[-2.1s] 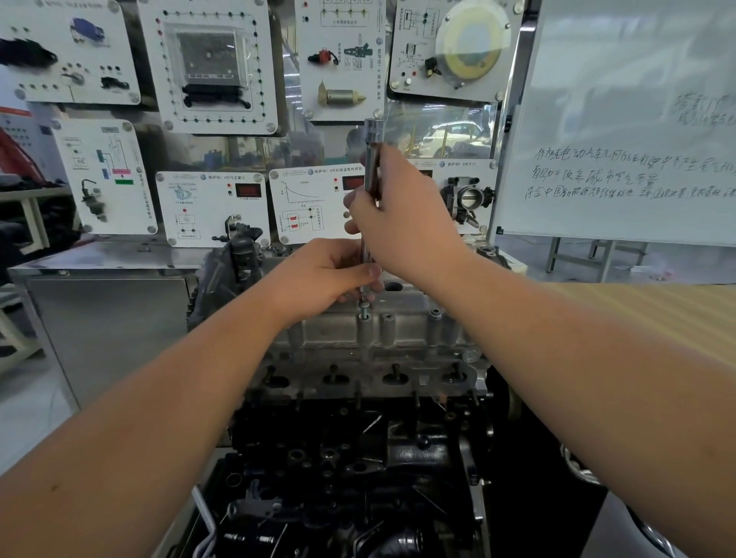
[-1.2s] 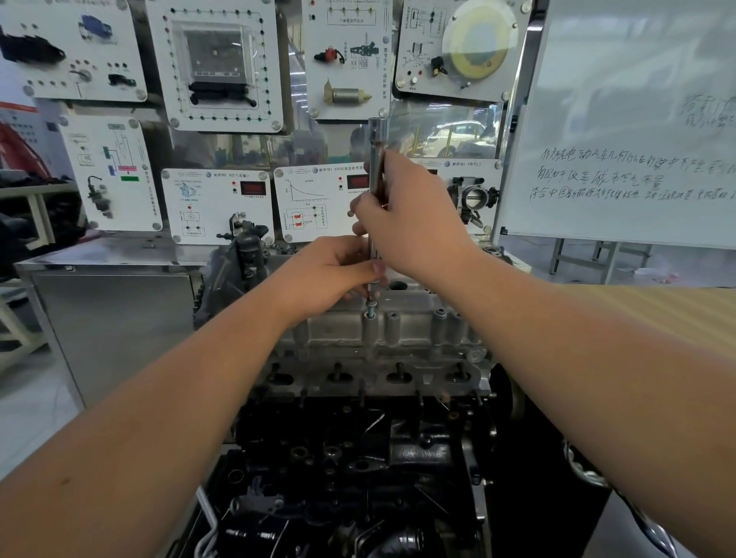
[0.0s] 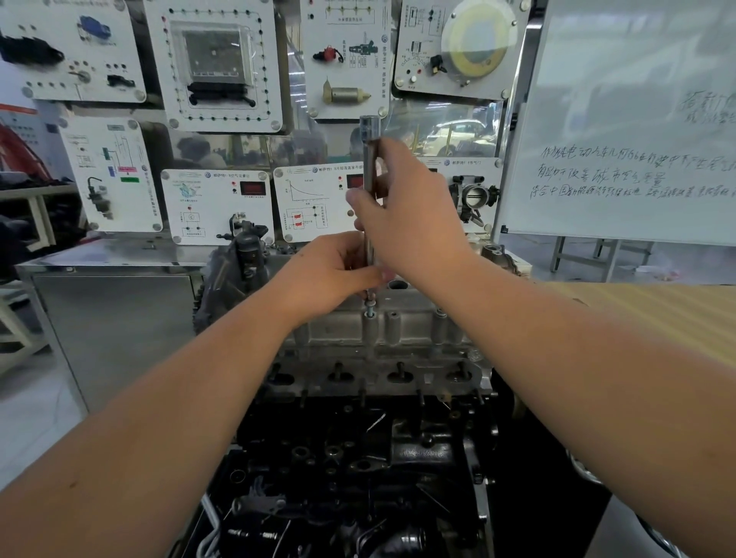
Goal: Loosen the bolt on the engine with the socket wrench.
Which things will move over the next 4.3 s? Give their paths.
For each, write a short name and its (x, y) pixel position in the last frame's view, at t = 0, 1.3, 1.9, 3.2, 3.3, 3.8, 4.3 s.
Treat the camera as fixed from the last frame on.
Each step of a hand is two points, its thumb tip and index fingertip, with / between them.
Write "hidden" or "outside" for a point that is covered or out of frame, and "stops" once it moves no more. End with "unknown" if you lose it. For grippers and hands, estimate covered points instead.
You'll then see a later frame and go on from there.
left hand: (399, 271)/(386, 268) (377, 268)/(382, 274) (387, 270)/(378, 269) (383, 272)/(383, 272) (395, 272)/(384, 266) (398, 274)/(385, 266) (379, 262)/(382, 272)
right hand: (355, 187)/(363, 156) (374, 192)/(371, 176) (359, 188)/(367, 157) (364, 189)/(361, 182) (356, 186)/(358, 157) (361, 192)/(365, 152) (365, 179)/(370, 158)

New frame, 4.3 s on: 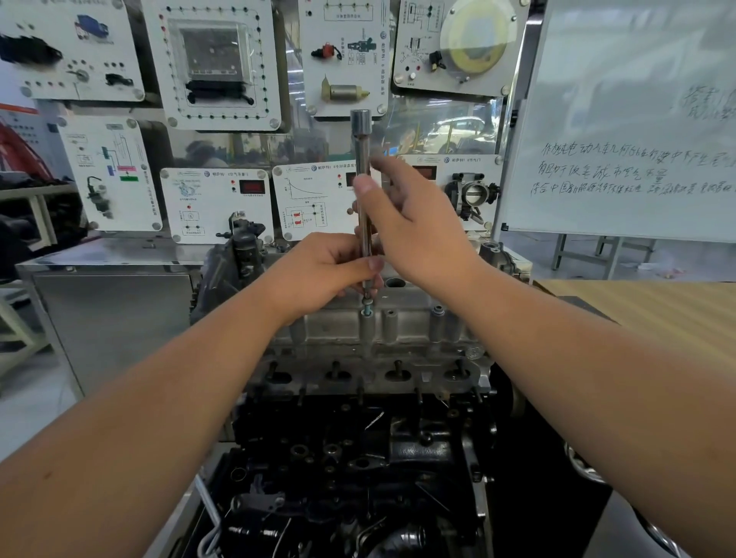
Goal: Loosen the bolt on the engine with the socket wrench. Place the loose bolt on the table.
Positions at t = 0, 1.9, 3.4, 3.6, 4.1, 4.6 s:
chrome socket wrench extension: (365, 207) hidden hidden (365, 191) (433, 210) (443, 215)

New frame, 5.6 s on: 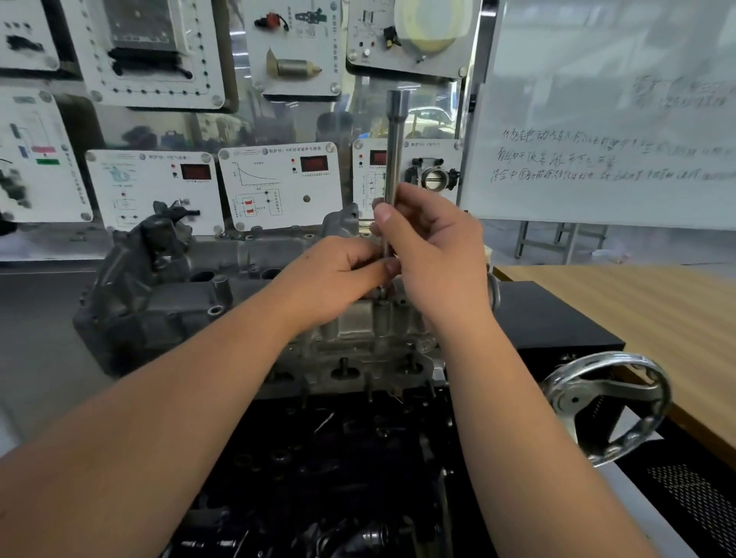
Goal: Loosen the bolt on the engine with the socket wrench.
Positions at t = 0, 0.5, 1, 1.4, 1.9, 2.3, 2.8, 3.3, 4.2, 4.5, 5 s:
left hand: (397, 258)/(390, 283) (404, 254)/(388, 277) (394, 257)/(395, 265) (398, 252)/(399, 258) (393, 260)/(406, 254) (391, 270)/(394, 248) (393, 266)/(393, 253) (388, 263)/(397, 254) (393, 266)/(398, 256) (387, 262)/(397, 263) (397, 261)/(400, 268)
right hand: (385, 210)/(383, 190) (390, 198)/(396, 154) (388, 211)/(385, 182) (390, 206)/(388, 183) (386, 218)/(388, 189) (379, 220)/(379, 190) (381, 220)/(383, 186) (382, 222)/(380, 188) (376, 220)/(385, 178) (385, 217)/(388, 170) (390, 219)/(400, 169)

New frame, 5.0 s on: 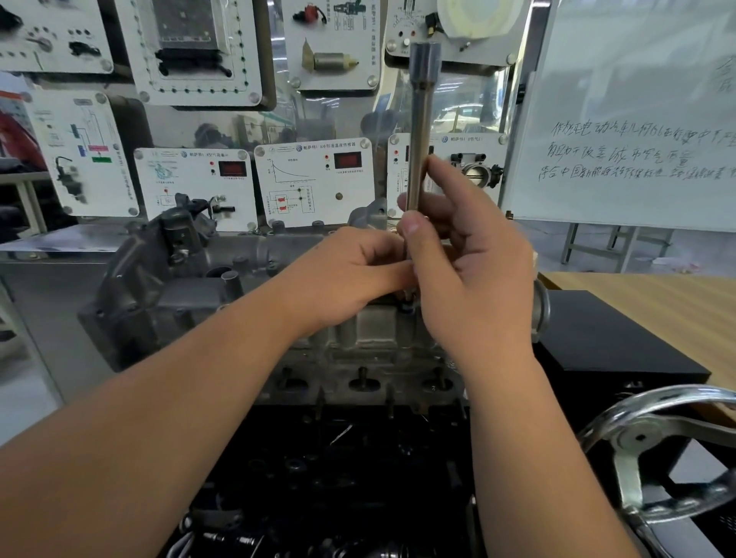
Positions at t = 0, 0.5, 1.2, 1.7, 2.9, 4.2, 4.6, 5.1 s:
chrome socket wrench extension: (415, 178) (421, 173) (422, 174) (416, 176) (417, 174) (421, 172) (434, 173) (430, 172)
left hand: (426, 263)/(430, 270) (427, 269)/(436, 262) (430, 270)/(432, 262) (422, 272)/(439, 254) (415, 258)/(430, 262) (420, 260)/(438, 256) (425, 264)/(438, 257) (420, 268)/(430, 258)
right hand: (417, 213)/(433, 153) (414, 215)/(427, 160) (401, 201)/(400, 168) (401, 215)/(418, 169) (416, 214)/(427, 161) (411, 219)/(423, 174) (413, 215)/(430, 171) (410, 221)/(432, 164)

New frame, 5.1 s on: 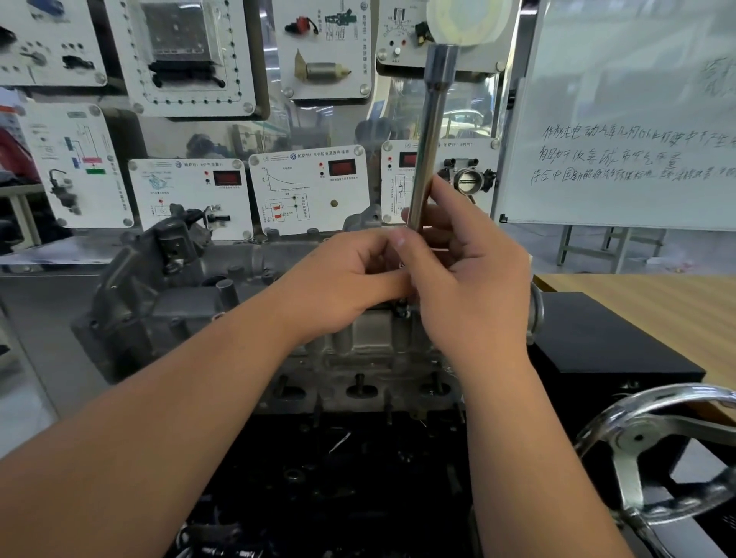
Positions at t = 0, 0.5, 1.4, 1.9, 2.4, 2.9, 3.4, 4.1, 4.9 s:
left hand: (414, 273)/(424, 263) (420, 270)/(437, 266) (426, 274)/(443, 265) (422, 275)/(435, 266) (426, 279)/(438, 268) (418, 275)/(419, 262) (421, 281)/(434, 266) (417, 267)/(430, 270) (421, 275)/(414, 272)
right hand: (403, 226)/(423, 170) (407, 228)/(431, 164) (397, 228)/(446, 149) (398, 227)/(429, 163) (399, 227)/(431, 151) (409, 222)/(436, 155) (398, 226)/(421, 163) (422, 217)/(446, 155) (412, 216)/(444, 156)

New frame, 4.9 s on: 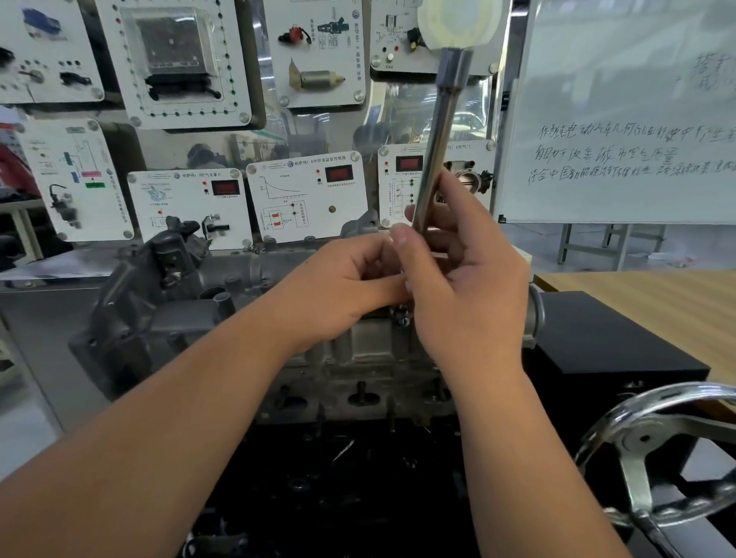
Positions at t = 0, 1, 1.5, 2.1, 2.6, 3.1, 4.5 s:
left hand: (419, 281)/(412, 277) (415, 269)/(418, 277) (422, 274)/(427, 276) (418, 269)/(434, 277) (419, 269)/(434, 279) (423, 271)/(437, 276) (418, 270)/(425, 268)
right hand: (408, 222)/(437, 162) (408, 220)/(444, 155) (407, 225)/(442, 163) (417, 227)/(442, 166) (424, 227)/(442, 162) (424, 222)/(448, 158) (420, 216)/(426, 176)

